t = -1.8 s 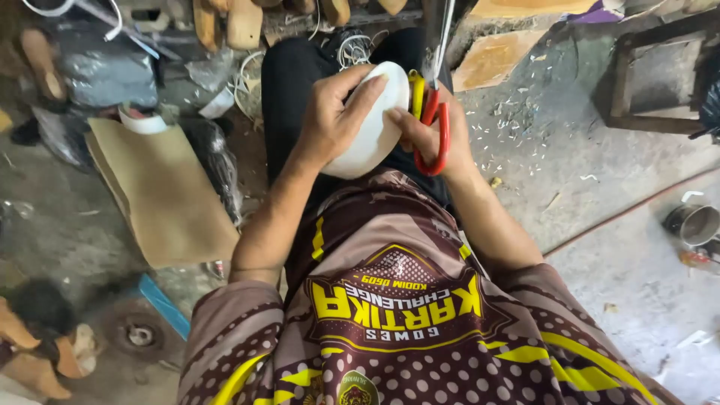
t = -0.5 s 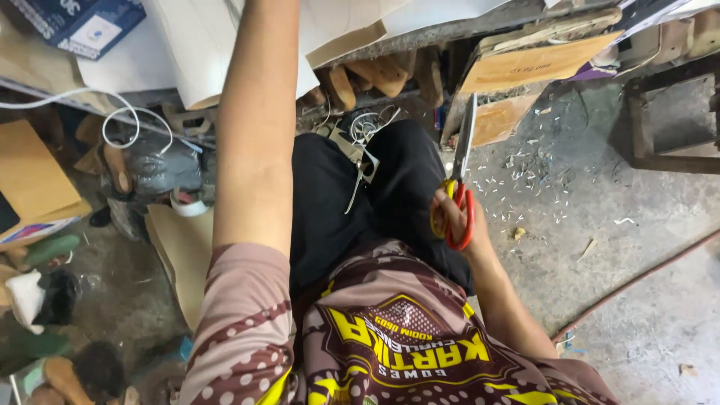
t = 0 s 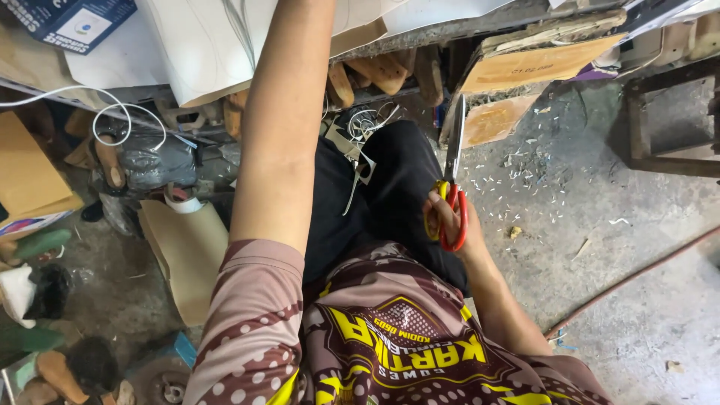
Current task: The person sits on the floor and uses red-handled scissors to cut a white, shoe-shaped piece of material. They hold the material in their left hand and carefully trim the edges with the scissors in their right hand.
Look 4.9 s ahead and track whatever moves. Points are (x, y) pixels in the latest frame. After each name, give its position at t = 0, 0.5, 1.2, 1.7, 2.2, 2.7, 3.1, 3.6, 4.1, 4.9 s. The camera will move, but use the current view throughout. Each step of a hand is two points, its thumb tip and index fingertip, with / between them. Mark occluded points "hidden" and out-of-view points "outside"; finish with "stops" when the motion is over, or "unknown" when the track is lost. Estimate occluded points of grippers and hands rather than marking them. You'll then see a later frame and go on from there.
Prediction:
red and yellow handled scissors: (449, 183) (443, 190) (420, 208) (422, 193) (409, 199) (382, 231) (380, 232) (382, 231) (384, 235) (390, 234)
white sheet with traced insole outline: hidden (278, 64) (298, 102) (332, 122) (311, 156) (304, 154) (298, 171) (293, 181) (300, 182) (292, 178)
right hand: (430, 193)/(425, 210) (430, 199)/(427, 220) (399, 219)/(405, 238) (400, 217)/(407, 212) (390, 208)/(392, 212) (374, 252)/(371, 244) (371, 255)/(369, 249) (375, 248)/(375, 253) (376, 252)/(377, 253) (386, 259)/(378, 246)

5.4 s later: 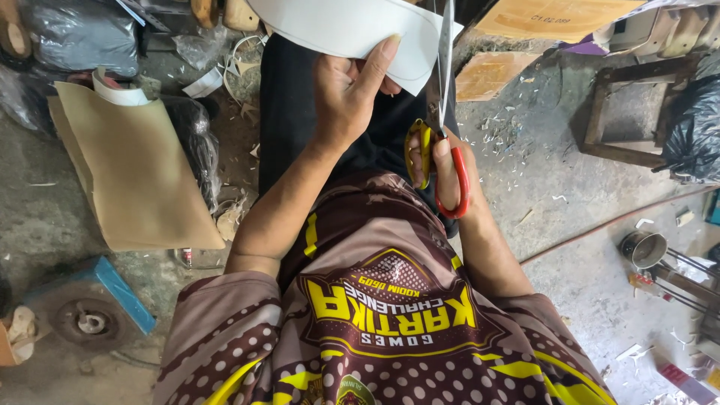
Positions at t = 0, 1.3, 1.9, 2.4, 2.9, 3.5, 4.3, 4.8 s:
red and yellow handled scissors: (440, 124) (436, 136) (432, 146) stops
white sheet with traced insole outline: (343, 20) (346, 23) (357, 26) (357, 31) (365, 39) (364, 42) (361, 48) (371, 58)
left hand: (394, 48)/(399, 51) (373, 48)/(376, 55) (347, 18)/(342, 32) (357, 36)/(355, 42) (369, 52)/(367, 54) (368, 56)/(362, 63) (354, 35)/(346, 42) (369, 53)/(364, 57)
right hand: (441, 140)/(412, 149) (435, 154)/(421, 167) (432, 161)/(416, 175) (431, 164)/(415, 172) (426, 166)/(413, 169) (423, 163)/(417, 174) (424, 168)/(416, 178) (427, 162)/(420, 176)

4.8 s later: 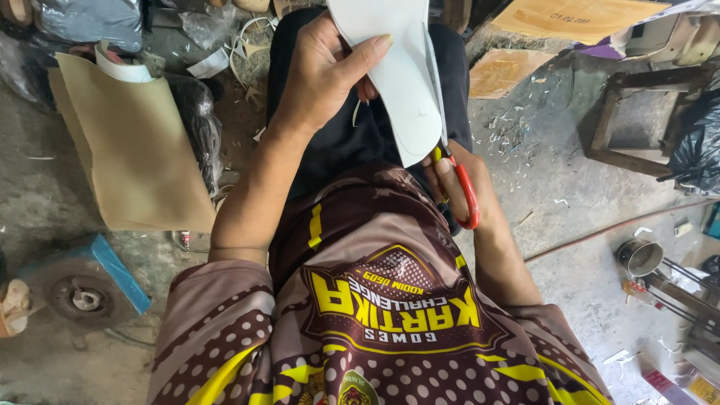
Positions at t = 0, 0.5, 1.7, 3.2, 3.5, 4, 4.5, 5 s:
red and yellow handled scissors: (443, 144) (449, 149) (454, 158) (457, 140) (446, 138) stops
white sheet with traced insole outline: (389, 47) (395, 55) (398, 63) (405, 84) (395, 80) (397, 86) stops
left hand: (387, 42)/(382, 46) (396, 57)/(385, 75) (386, 36)/(391, 39) (406, 64)/(411, 56) (396, 48)/(402, 61) (396, 49)/(404, 38) (402, 54)/(406, 38) (399, 56)/(404, 41)
right hand: (439, 159)/(429, 173) (435, 152)/(437, 180) (434, 159)/(435, 175) (432, 161)/(436, 160) (441, 156)/(438, 175) (445, 155)/(423, 141) (439, 148)/(435, 155) (443, 147)/(441, 164)

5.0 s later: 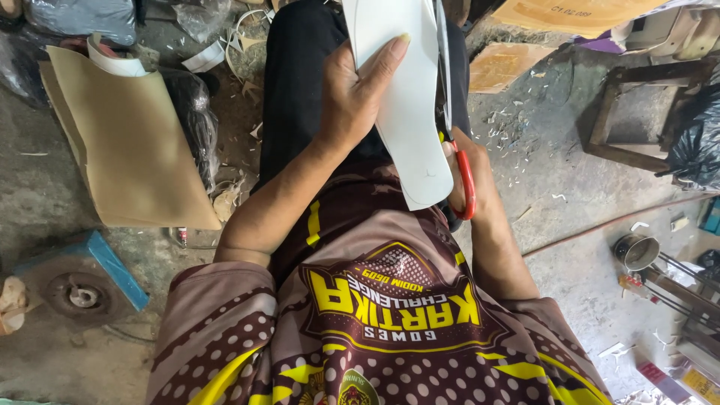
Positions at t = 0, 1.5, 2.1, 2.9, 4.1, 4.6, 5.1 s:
red and yellow handled scissors: (448, 130) (452, 128) (455, 126) (457, 126) (460, 129) (479, 117) (458, 124)
white sheet with traced insole outline: (401, 81) (403, 90) (403, 98) (396, 102) (367, 97) (398, 67) (356, 61)
left hand: (400, 50)/(404, 35) (406, 51)/(414, 47) (416, 65)/(412, 79) (412, 81)/(402, 94) (354, 44)/(367, 73) (403, 69)/(424, 54) (419, 70)/(425, 46)
right hand: (443, 143)/(441, 161) (443, 143)/(452, 164) (451, 140)/(433, 153) (452, 140)/(433, 151) (459, 146)/(440, 158) (479, 128)/(440, 135) (455, 138)/(428, 146)

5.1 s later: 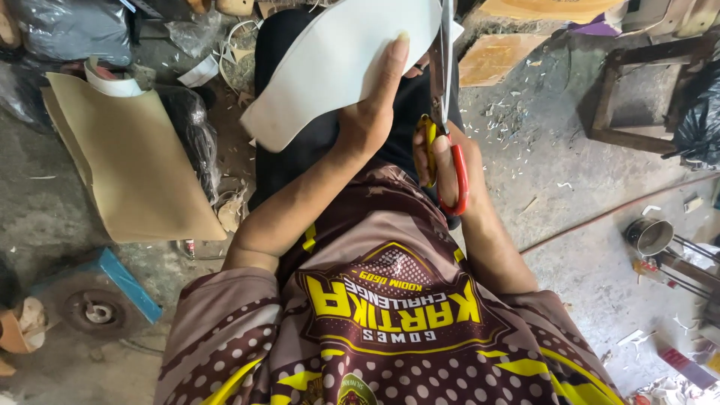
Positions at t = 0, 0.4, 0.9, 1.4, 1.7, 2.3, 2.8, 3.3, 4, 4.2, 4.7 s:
red and yellow handled scissors: (443, 121) (438, 120) (442, 123) (445, 126) (448, 125) (451, 127) (452, 130) stops
white sheet with traced insole outline: (340, 65) (330, 69) (327, 65) (318, 60) (312, 54) (309, 45) (315, 37) (323, 36) (332, 26) stops
left hand: (405, 69)/(407, 45) (390, 72)/(396, 54) (389, 68)/(394, 54) (382, 73)/(392, 55) (386, 77)/(392, 56) (394, 71)/(414, 74) (384, 80)/(398, 66) (384, 88)/(401, 72) (344, 32)/outside (347, 34)/outside (355, 39)/(347, 10)
right hand: (439, 137)/(416, 145) (434, 137)/(412, 142) (438, 138)/(417, 146) (439, 142)/(424, 152) (444, 144)/(427, 151) (450, 146)/(432, 154) (453, 151)/(438, 160) (450, 154)/(439, 161) (444, 153)/(443, 167) (445, 155)/(439, 163) (442, 153)/(461, 169)

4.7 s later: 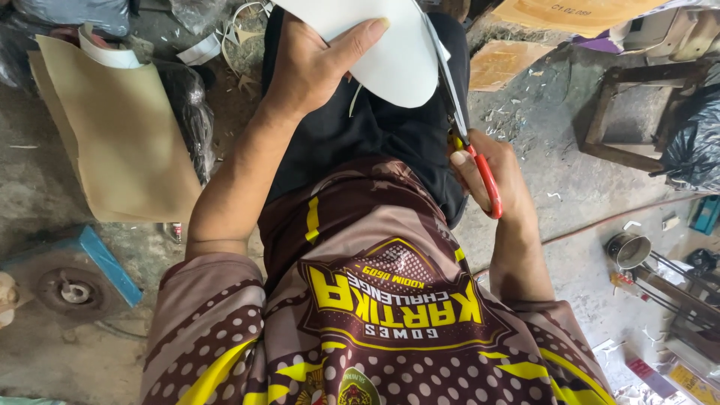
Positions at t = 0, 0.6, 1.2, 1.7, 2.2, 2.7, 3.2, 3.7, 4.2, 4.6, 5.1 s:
red and yellow handled scissors: (462, 135) (461, 136) (459, 135) (451, 133) (452, 134) (449, 134) (446, 141) (446, 140) (447, 137) (447, 137) (454, 145)
white sheet with traced insole outline: (362, 17) (362, 24) (365, 25) (378, 38) (372, 41) (380, 53) (384, 64) (391, 69) (394, 79) (394, 81) (407, 93)
left hand: (381, 29)/outside (383, 43)/(378, 3) (387, 45)/(379, 43) (395, 40)/(385, 52) (388, 41)/(385, 43) (396, 58)/(398, 59) (377, 21)/(372, 34) (386, 34)/(384, 34) (392, 46)/(386, 57) (389, 44)/(390, 37) (391, 41)/(386, 43)
right hand: (453, 153)/(468, 171) (453, 154)/(463, 170) (449, 155)/(470, 170) (450, 153)/(437, 158) (445, 153)/(464, 173) (441, 151)/(459, 171) (441, 158)/(437, 170) (438, 154)/(453, 175) (437, 151)/(457, 173) (437, 151)/(458, 171) (437, 154)/(452, 168)

